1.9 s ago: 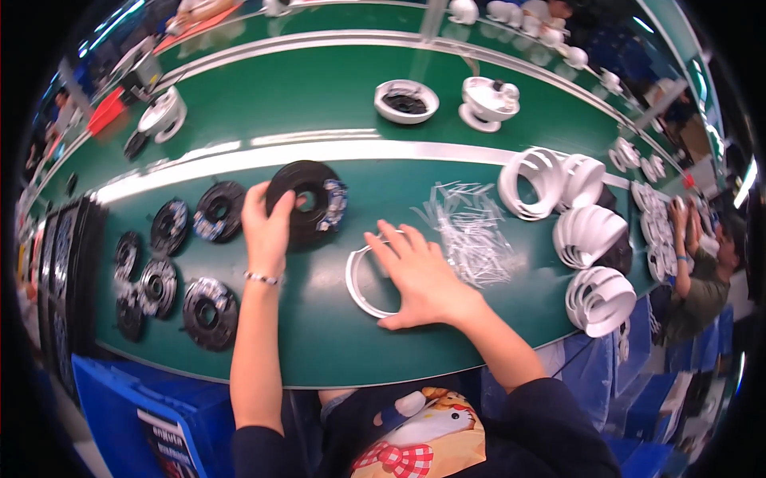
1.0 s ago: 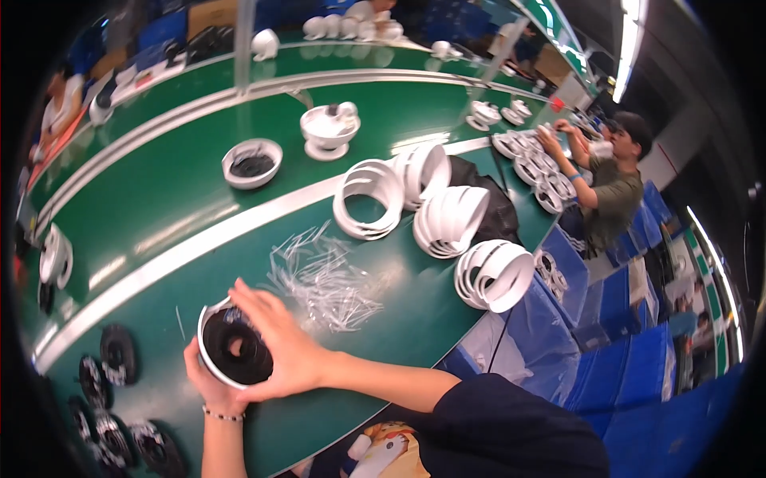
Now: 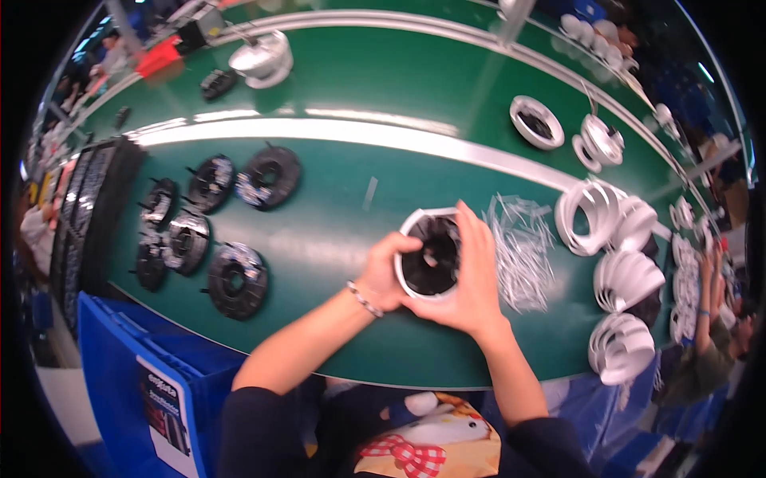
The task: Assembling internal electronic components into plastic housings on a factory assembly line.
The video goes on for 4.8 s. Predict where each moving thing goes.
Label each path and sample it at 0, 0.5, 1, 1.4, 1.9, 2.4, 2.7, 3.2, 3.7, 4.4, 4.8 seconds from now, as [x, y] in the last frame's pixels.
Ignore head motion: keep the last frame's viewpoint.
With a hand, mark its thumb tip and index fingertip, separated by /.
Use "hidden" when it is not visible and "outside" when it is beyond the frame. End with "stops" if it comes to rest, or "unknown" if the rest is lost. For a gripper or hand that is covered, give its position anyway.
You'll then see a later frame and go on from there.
black disc with circuit board: [432, 255] [401, 257] [431, 245] [492, 233] [482, 122] [514, 144] stops
white plastic housing ring: [436, 253] [407, 254] [434, 250] [496, 233] [483, 119] [515, 143] stops
black disc with circuit board: [268, 177] [268, 177] [268, 177] [268, 177] [268, 177] [268, 177] [267, 176] [344, 191] [355, 196] [364, 197] [380, 185]
white plastic housing ring: [583, 219] [583, 219] [583, 219] [583, 219] [581, 218] [584, 220] [596, 215] [401, 267] [404, 305] [407, 331] [453, 232]
left hand: [414, 237]/[445, 224] [387, 203]/[424, 208] [386, 202]/[411, 221] [388, 189]/[410, 193] [441, 113]/[397, 104] [293, 123]/[273, 110] [263, 164]/[255, 139] [325, 173]/[324, 170] [330, 183]/[335, 177] [341, 184]/[349, 178] [369, 204]/[363, 177]
right hand: [415, 293]/[463, 210] [433, 280]/[430, 262] [435, 275]/[448, 250] [466, 265]/[484, 220] [557, 220]/[564, 217] [569, 227]/[579, 225] [591, 222]/[591, 228] [447, 307]/[436, 305] [418, 305]/[423, 286] [401, 374]/[394, 278] [428, 286]/[484, 202]

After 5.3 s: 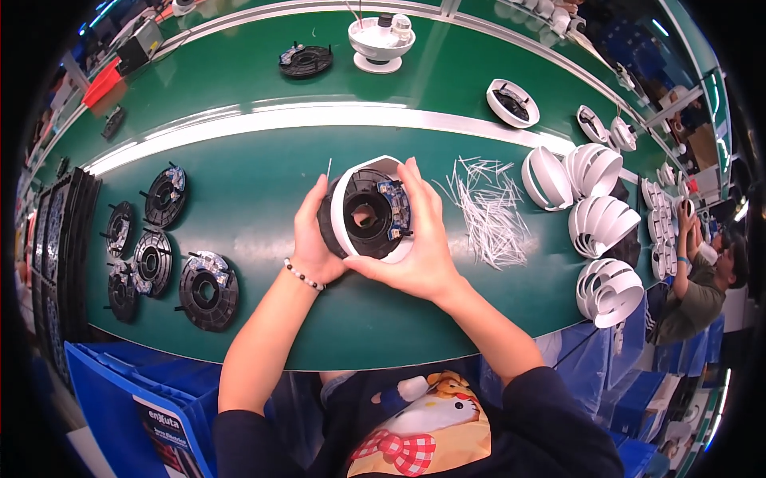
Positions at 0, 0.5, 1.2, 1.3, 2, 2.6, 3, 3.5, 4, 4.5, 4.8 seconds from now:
black disc with circuit board: [363, 216] [362, 219] [354, 220] [357, 218] [327, 93] [399, 75] stops
white plastic housing ring: [377, 212] [379, 202] [352, 217] [356, 215] [323, 92] [399, 73] stops
black disc with circuit board: [305, 61] [305, 61] [305, 61] [305, 61] [305, 61] [305, 61] [436, 68] [458, 115] [370, 187] [355, 204] [352, 207]
white plastic housing ring: [547, 178] [547, 178] [547, 178] [547, 178] [547, 178] [547, 178] [547, 178] [553, 177] [451, 238] [417, 278] [409, 269]
left hand: [322, 176]/[374, 175] [325, 173]/[382, 171] [299, 175]/[367, 172] [305, 176]/[367, 172] [264, 91]/[285, 82] [302, 48]/[267, 26] [395, 80]/[408, 57] [403, 134]/[421, 121] [333, 226]/[346, 189] [338, 172]/[337, 156] [329, 185]/[321, 192]
right hand: [355, 262]/[412, 163] [361, 254]/[419, 148] [347, 273]/[383, 163] [346, 270]/[387, 164] [595, 415]/[607, 397] [587, 336]/[592, 324] [629, 233]/[632, 220] [533, 182]/[539, 179] [478, 288]/[491, 262] [446, 338]/[457, 255] [389, 318]/[419, 226]

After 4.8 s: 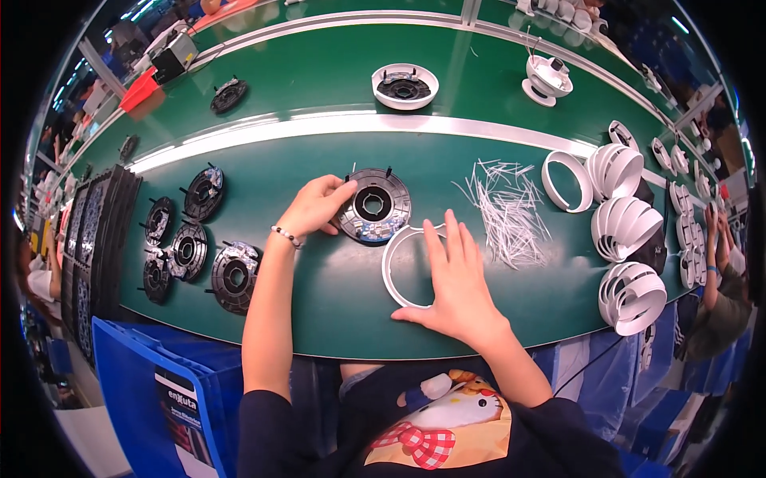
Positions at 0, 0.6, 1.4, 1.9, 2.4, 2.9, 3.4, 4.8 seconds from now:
black disc with circuit board: [372, 207] [414, 206] [385, 230] [389, 244] [382, 226] [402, 104] [530, 102] [530, 102]
white plastic housing ring: [424, 265] [412, 194] [387, 225] [387, 239] [383, 223] [407, 101] [531, 101] [531, 101]
black disc with circuit board: [229, 96] [229, 96] [229, 96] [229, 96] [229, 96] [229, 96] [334, 66] [350, 195]
white plastic housing ring: [567, 182] [567, 182] [567, 182] [567, 182] [567, 182] [567, 180] [582, 172] [440, 291]
left hand: [353, 187]/[346, 195] [392, 242]/[403, 177] [349, 177]/[396, 177] [329, 176]/[400, 191] [350, 190]/[394, 175] [375, 90]/[384, 92] [347, 79]/[343, 60] [342, 187]/[336, 165]
right hand: [403, 313]/[432, 224] [388, 237]/[456, 155] [375, 278]/[394, 174] [387, 286]/[391, 181] [370, 266]/[417, 171] [541, 186]/[557, 175] [570, 188]/[574, 185] [422, 334]/[435, 241]

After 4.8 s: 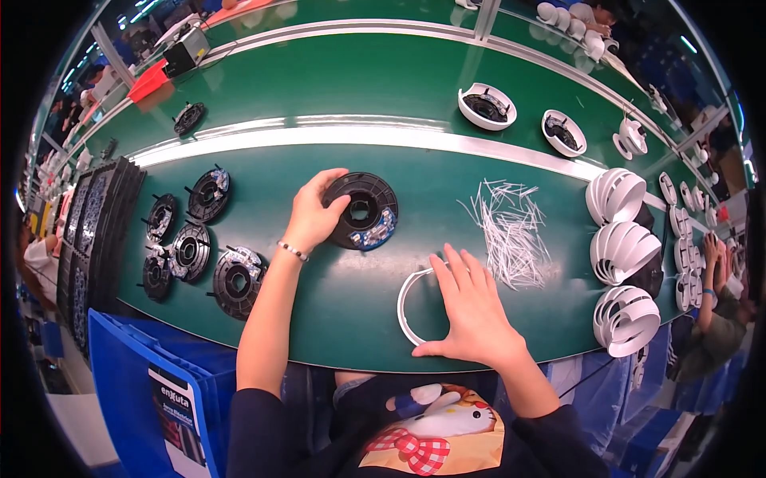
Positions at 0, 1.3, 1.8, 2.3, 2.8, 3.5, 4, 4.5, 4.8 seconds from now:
black disc with circuit board: [359, 210] [407, 226] [383, 219] [358, 233] [363, 214] [403, 100] [465, 104] stops
white plastic housing ring: [440, 307] [419, 232] [399, 236] [364, 242] [364, 222] [403, 99] [466, 102] stops
white plastic housing ring: hidden hidden hidden [631, 321] [631, 321] [631, 321] [631, 321] [642, 331] [585, 288]
left hand: [348, 198]/[344, 175] [353, 203]/[407, 199] [355, 200]/[398, 203] [324, 200]/[386, 210] [331, 204]/[377, 200] [352, 95]/[346, 96] [264, 173]/[258, 154] [309, 182]/[293, 154] [325, 185]/[310, 155]
right hand: [420, 348]/[438, 259] [405, 299]/[461, 177] [394, 301]/[431, 181] [372, 300]/[390, 192] [353, 279]/[397, 186] [357, 245]/[375, 196] [651, 308]/[668, 281] [668, 327]/[673, 330] [625, 277]/[637, 254]

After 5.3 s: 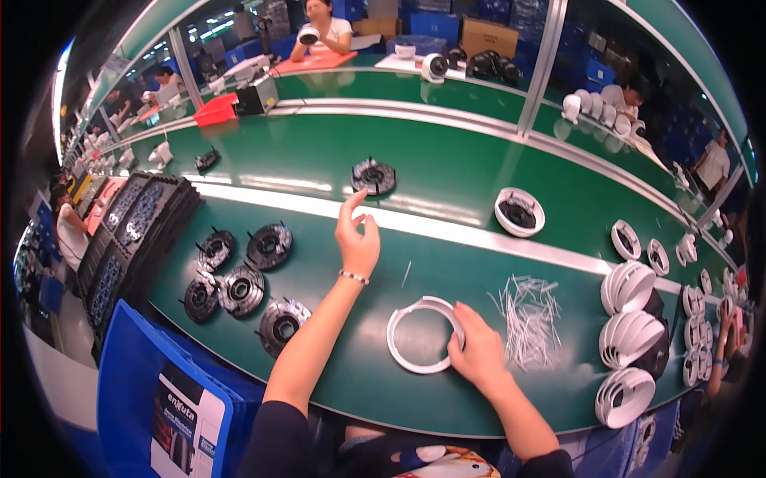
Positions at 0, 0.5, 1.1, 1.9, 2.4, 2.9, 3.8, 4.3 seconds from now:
black disc with circuit board: [373, 178] [382, 183] [403, 256] [450, 283] [440, 295] [447, 304] [487, 303] [500, 207]
white plastic housing ring: [425, 335] [420, 338] [411, 327] [473, 293] [479, 291] [451, 305] [494, 303] [505, 208]
left hand: [370, 216]/[362, 192] [393, 196]/[392, 194] [401, 216]/[376, 203] [429, 284]/[438, 267] [401, 255]/[452, 263] [399, 256]/[456, 269] [435, 268]/[462, 264] [458, 181]/[459, 182]
right hand: [456, 335]/[458, 309] [417, 385]/[425, 337] [389, 356]/[415, 294] [436, 315]/[499, 269] [458, 313]/[505, 268] [426, 336]/[482, 273] [441, 323]/[504, 272] [635, 420]/[651, 404]

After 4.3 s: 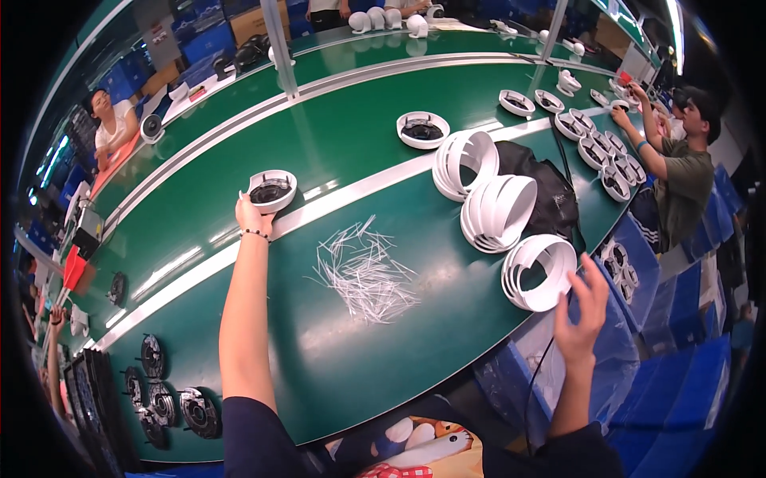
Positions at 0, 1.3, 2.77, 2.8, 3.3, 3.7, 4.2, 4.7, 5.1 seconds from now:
black disc with circuit board: [200, 412] [244, 354] [269, 313] [269, 312] [264, 318] [263, 318] [261, 316] [285, 235] [275, 182]
white plastic housing ring: [545, 274] [341, 359] [286, 305] [288, 301] [283, 314] [287, 314] [282, 311] [295, 231] [285, 178]
left hand: [245, 188]/[251, 186] [252, 344]/[240, 308] [244, 294]/[277, 278] [246, 293]/[277, 278] [246, 295]/[275, 282] [242, 298]/[278, 283] [248, 311]/[275, 284] [254, 232]/[272, 218] [255, 177]/[256, 180]
right hand: [568, 295]/[574, 272] [363, 333]/[361, 319] [289, 345]/[295, 257] [289, 344]/[297, 255] [296, 354]/[275, 273] [298, 358]/[270, 278] [284, 352]/[286, 266] [306, 323]/[328, 243] [580, 262]/[593, 237]

